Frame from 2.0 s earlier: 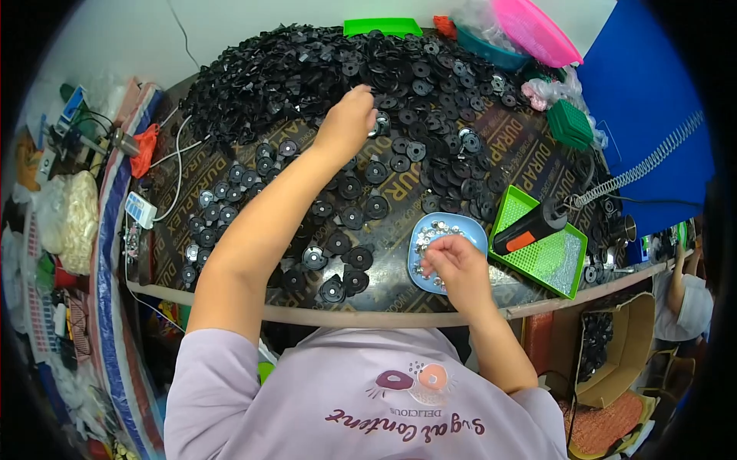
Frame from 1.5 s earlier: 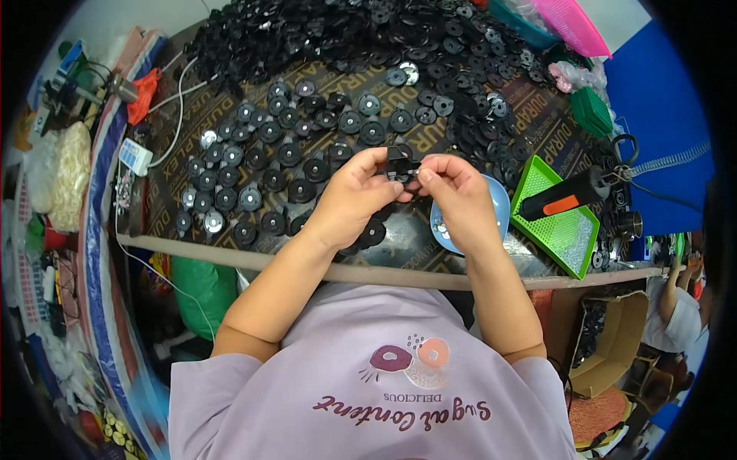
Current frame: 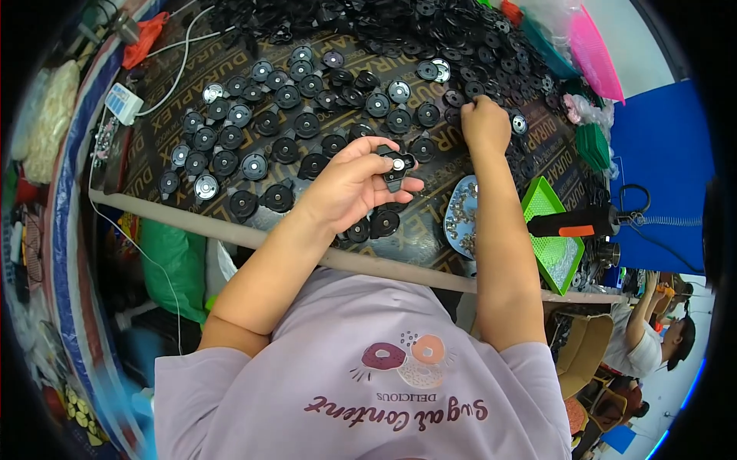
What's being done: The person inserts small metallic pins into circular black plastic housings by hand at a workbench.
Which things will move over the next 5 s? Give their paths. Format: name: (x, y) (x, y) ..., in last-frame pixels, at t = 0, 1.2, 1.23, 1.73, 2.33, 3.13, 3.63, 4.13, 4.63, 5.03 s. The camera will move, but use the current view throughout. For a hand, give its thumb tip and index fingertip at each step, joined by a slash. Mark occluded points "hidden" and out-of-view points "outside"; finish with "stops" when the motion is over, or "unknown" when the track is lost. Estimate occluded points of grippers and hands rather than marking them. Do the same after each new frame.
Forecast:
black plastic housing: (395, 167) (424, 175) (427, 174) (457, 176) (454, 189) (452, 194) (444, 195) (440, 198) (442, 202) (440, 206)
small metal pin: (398, 164) (415, 175) (418, 175) (460, 202) (463, 200) (450, 192) (440, 194) (440, 198) hidden hidden
black plastic disc: hidden (467, 219) (466, 221) hidden hidden hidden (471, 221) (486, 209) (457, 203) (447, 205)
left hand: (385, 160)/(398, 147) (413, 181)/(430, 149) (416, 181)/(433, 148) (434, 179)/(461, 160) (444, 192)/(455, 167) (444, 199)/(450, 169) (432, 192)/(440, 171) (432, 193)/(439, 172) (434, 198)/(445, 174) (438, 203)/(450, 177)
right hand: (472, 106)/(477, 105) (476, 208)/(477, 199) (476, 209)/(478, 201) (466, 205)/(455, 184) (472, 200)/(470, 193) (455, 190)/(456, 191) (470, 232)/(477, 209) (507, 213)/(478, 187) (454, 225)/(463, 185) (445, 227)/(449, 189)

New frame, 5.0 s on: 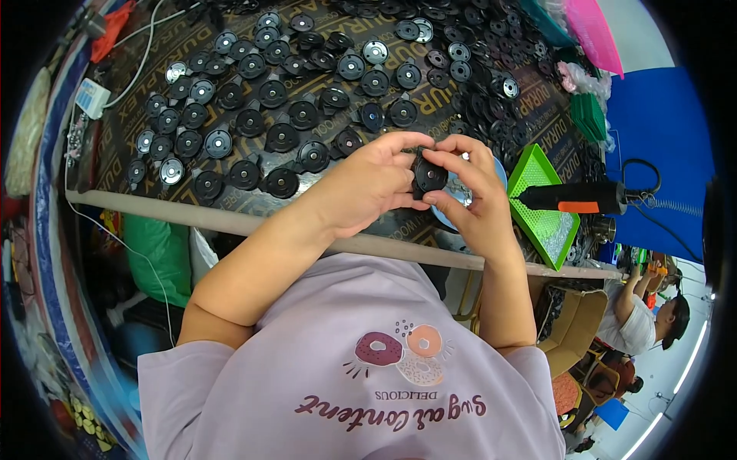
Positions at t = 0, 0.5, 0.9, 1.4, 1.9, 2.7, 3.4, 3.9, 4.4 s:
black plastic housing: (421, 175) (403, 105) hidden hidden hidden (369, 36) stops
black plastic disc: (430, 174) (404, 103) hidden hidden hidden (369, 35) stops
black plastic housing: hidden hidden hidden hidden hidden (443, 106) (414, 139) (416, 136) (389, 128)
small metal pin: hidden hidden hidden hidden (455, 213) (451, 115) (425, 136) (422, 136) (396, 136)
left hand: (419, 172)/(434, 143) (408, 115)/(414, 100) (357, 15)/(352, 1) outside (347, 4)/outside (433, 138)/(436, 128) (409, 118)/(404, 108) (410, 130)/(416, 107) (396, 138)/(396, 107)
right hand: (429, 199)/(432, 156) (426, 196)/(446, 147) (452, 200)/(457, 184) (458, 194)/(460, 190) (439, 208)/(443, 204) (462, 118)/(456, 116) (431, 138)/(427, 134) (427, 138)/(424, 140) (402, 134)/(410, 133)

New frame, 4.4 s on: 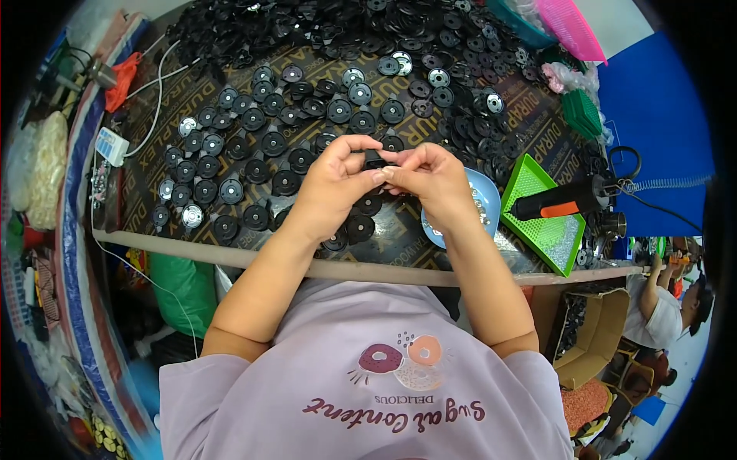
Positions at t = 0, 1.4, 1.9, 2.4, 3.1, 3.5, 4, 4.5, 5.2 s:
black plastic housing: (375, 164) (363, 174) (368, 180) (368, 181) (370, 180) (359, 138) (402, 185) (395, 183) (395, 183)
black plastic disc: hidden (422, 107) (399, 154) (372, 177) (372, 178) (360, 135) (403, 184) (395, 182) (395, 182)
left hand: (383, 173)/(380, 144) (356, 173)/(366, 148) (362, 175)/(375, 153) (365, 179)/(378, 150) (385, 189)/(383, 163) (363, 142)/(364, 123) (396, 183)/(399, 164) (402, 85)/(404, 77) (323, 51)/(329, 45)
right hand: (389, 168)/(397, 166) (450, 110)/(442, 116) (418, 168)/(415, 160) (399, 200)/(390, 189) (383, 207)/(384, 171) (450, 220)/(454, 191) (437, 225)/(438, 207) (447, 218)/(448, 215) (472, 226)/(471, 205)

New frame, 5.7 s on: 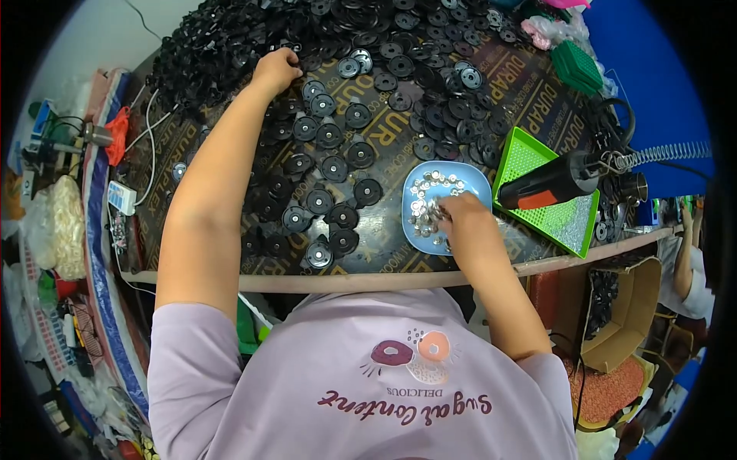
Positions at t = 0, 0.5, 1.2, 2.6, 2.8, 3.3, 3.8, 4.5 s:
black plastic housing: hidden hidden (346, 182) (354, 198) (340, 197) (347, 203) (349, 206) (355, 202)
small metal pin: hidden hidden (392, 193) (362, 203) (350, 202) (350, 202) (350, 204) (357, 201)
black plastic disc: hidden hidden hidden hidden hidden hidden (406, 90) (431, 211)
left hand: (299, 72)/(293, 58) (301, 60)/(293, 45) (354, 187)/(357, 170) (359, 211)/(362, 179) (344, 205)/(349, 176) (344, 201)/(348, 177) (346, 203)/(348, 179) (348, 200)/(354, 177)
right hand: (447, 226)/(448, 204) (429, 204)/(425, 198) (400, 194)/(395, 190) (368, 202)/(374, 200) (363, 194)/(370, 191) (409, 92)/(409, 80) (407, 104)/(409, 80) (438, 215)/(427, 192)

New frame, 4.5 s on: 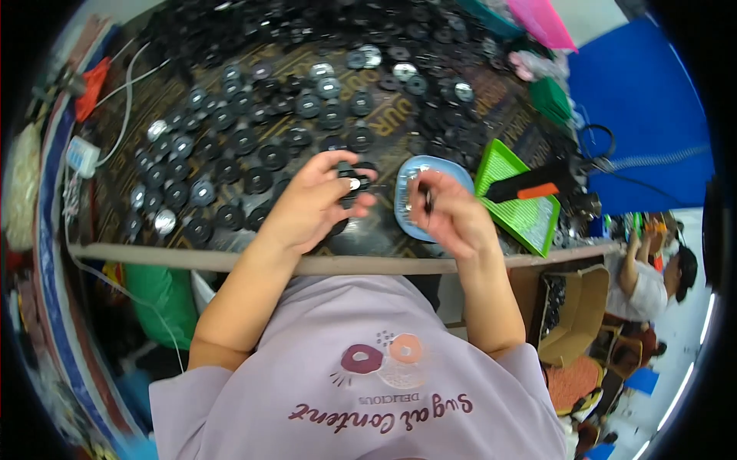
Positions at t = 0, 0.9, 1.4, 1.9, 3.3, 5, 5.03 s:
black plastic housing: (352, 184) (332, 192) (342, 189) (347, 183) (351, 184) (177, 98) (178, 96)
small metal pin: (355, 183) (333, 190) (344, 188) (350, 183) hidden hidden hidden
black plastic disc: hidden hidden hidden (404, 112) (371, 180) (176, 97) (178, 95)
left hand: (347, 181)/(353, 160) (325, 186)/(335, 166) (339, 181)/(346, 165) (338, 173)/(350, 158) (330, 153)/(356, 152) (179, 94)/(170, 89) (180, 95)/(171, 91)
right hand: (433, 203)/(425, 180) (549, 215)/(549, 209) (434, 122)/(432, 123) (421, 124)/(414, 122) (376, 203)/(369, 160) (422, 216)/(420, 200) (422, 215)/(420, 202)

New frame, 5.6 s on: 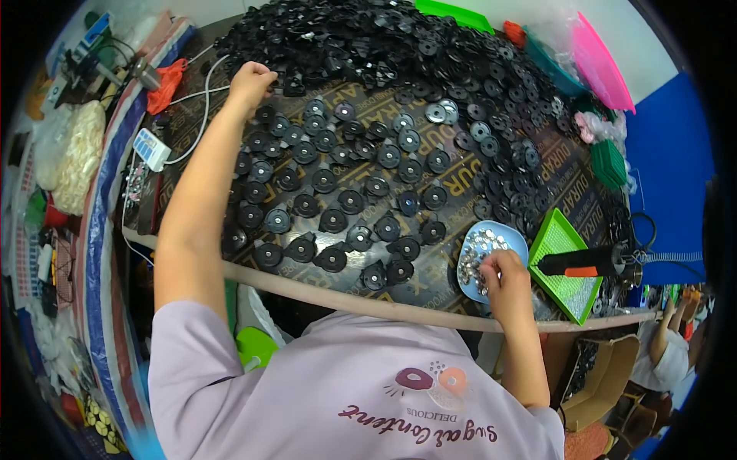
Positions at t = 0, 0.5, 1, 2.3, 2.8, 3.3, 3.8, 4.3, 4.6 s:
black plastic housing: (274, 80) (441, 193) (446, 212) (427, 216) (428, 222) (435, 220) (430, 226) (425, 221) (277, 117)
small metal pin: hidden (456, 227) (459, 221) (431, 221) (430, 221) (437, 220) hidden hidden hidden
black plastic disc: hidden hidden hidden hidden (498, 174) (470, 194) (435, 225) (428, 219) (279, 115)
left hand: (276, 74)/(270, 75) (442, 197)/(437, 179) (453, 219)/(445, 196) (430, 223)/(438, 210) (428, 219)/(431, 200) (434, 219)/(435, 198) (426, 226)/(442, 200) (434, 230)/(435, 206) (280, 118)/(277, 101)
right hand: (487, 268)/(491, 265) (467, 227)/(458, 222) (466, 222)/(460, 221) (442, 214)/(450, 221) (499, 173)/(503, 175) (488, 200)/(482, 196) (445, 245)/(447, 237) (435, 251)/(433, 242) (468, 276)/(478, 245)

